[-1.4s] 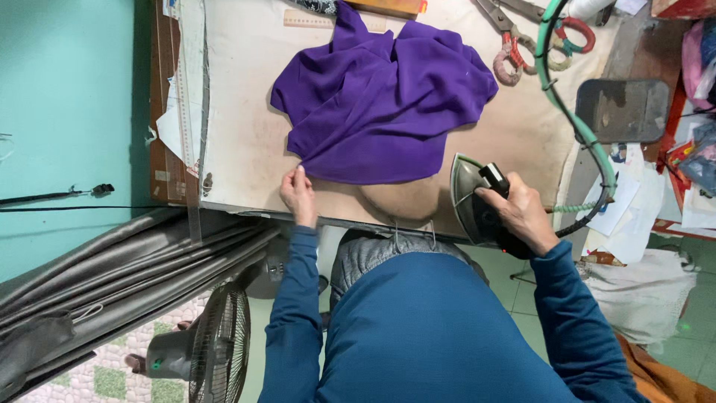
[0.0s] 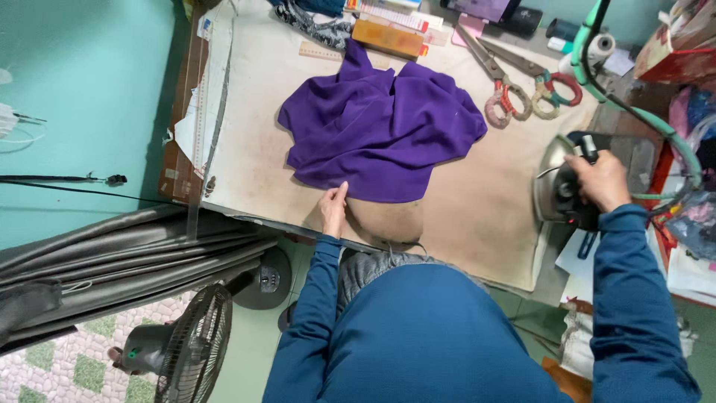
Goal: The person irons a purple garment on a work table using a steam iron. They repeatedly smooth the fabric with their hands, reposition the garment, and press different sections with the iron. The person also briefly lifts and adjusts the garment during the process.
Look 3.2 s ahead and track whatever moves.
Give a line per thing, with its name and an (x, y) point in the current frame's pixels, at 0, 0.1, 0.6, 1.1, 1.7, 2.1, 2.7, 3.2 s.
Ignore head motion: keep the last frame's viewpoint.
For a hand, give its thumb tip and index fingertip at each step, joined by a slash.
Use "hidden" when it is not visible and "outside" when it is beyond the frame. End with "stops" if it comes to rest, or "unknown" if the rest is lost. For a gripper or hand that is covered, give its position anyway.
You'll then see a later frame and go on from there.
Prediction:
purple garment: (380, 129) (380, 125) (396, 121) (395, 125) (403, 111) (397, 126) stops
steam iron: (568, 181) (587, 174) (601, 176) stops
left hand: (343, 183)/(343, 197) (340, 179)/(341, 187) (346, 174)/(342, 182) (330, 142)/(317, 146) (299, 157)/(295, 163) (309, 166)/(304, 170) (336, 185)/(330, 186) (353, 194)/(345, 188)
right hand: (565, 156)/(581, 171) (583, 144)/(598, 161) (401, 193)/(411, 160) (470, 136)/(464, 114) (436, 180)/(431, 168) (454, 185)/(448, 173) (435, 212)/(436, 210) (397, 237)/(398, 201)

